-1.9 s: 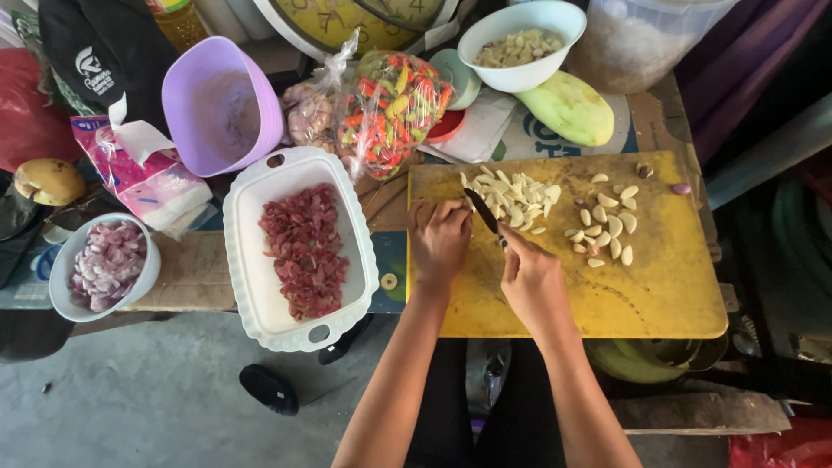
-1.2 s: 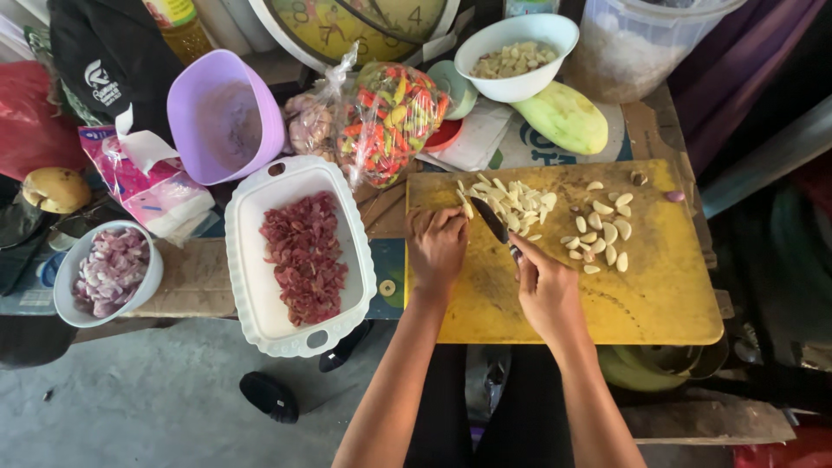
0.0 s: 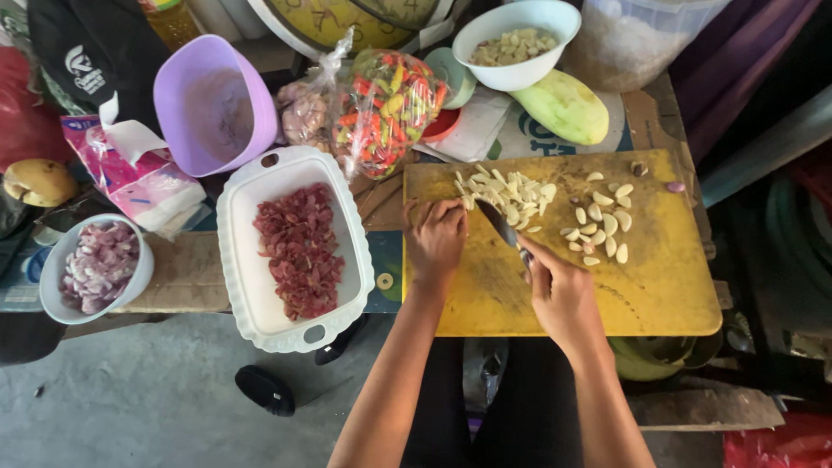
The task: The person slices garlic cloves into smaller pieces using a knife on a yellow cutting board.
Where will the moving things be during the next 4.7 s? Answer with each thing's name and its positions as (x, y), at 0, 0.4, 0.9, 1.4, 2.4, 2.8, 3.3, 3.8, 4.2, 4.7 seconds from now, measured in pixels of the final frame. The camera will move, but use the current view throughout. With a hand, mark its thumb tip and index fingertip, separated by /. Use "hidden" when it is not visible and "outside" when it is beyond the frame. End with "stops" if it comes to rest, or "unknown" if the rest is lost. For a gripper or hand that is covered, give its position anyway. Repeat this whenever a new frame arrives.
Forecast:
small dark-bladed knife: (508, 235) (497, 225) (497, 226) (500, 239) (495, 225) (510, 233) (496, 225) (506, 248) (639, 226) (678, 224)
left hand: (464, 210)/(462, 212) (462, 211)/(460, 214) (462, 210)/(460, 212) (463, 210)/(460, 213) (462, 210)/(462, 209) (463, 211)/(461, 214) (462, 211)/(463, 208) (463, 211)/(461, 213) (524, 194)/(525, 181) (621, 206)/(620, 204)
right hand: (536, 260)/(521, 234) (518, 248)/(506, 225) (519, 246)/(508, 228) (522, 261)/(510, 244) (515, 239)/(504, 219) (535, 254)/(522, 233) (517, 243)/(505, 224) (534, 263)/(518, 247) (662, 259)/(655, 230) (693, 256)/(691, 229)

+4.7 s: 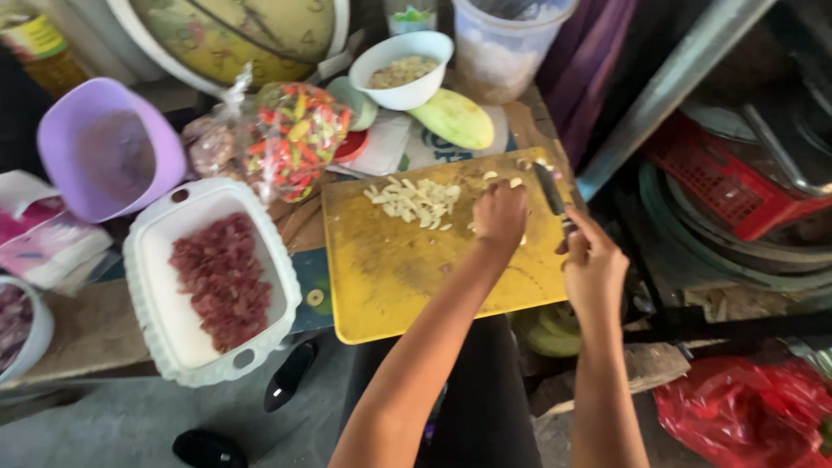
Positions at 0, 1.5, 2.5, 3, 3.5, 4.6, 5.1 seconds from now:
small dark-bladed knife: (558, 207) (408, 236) (396, 237) (391, 235) (395, 238) (404, 236) (388, 243)
left hand: (519, 199)/(518, 197) (361, 226)/(361, 207) (369, 228)/(369, 218) (372, 227)/(370, 221) (374, 228)/(368, 215) (384, 229)/(376, 219) (358, 241)/(352, 228)
right hand: (575, 233)/(569, 209) (427, 254)/(417, 234) (411, 255)/(403, 234) (411, 256)/(400, 234) (415, 260)/(405, 236) (422, 257)/(412, 236) (405, 266)/(396, 244)

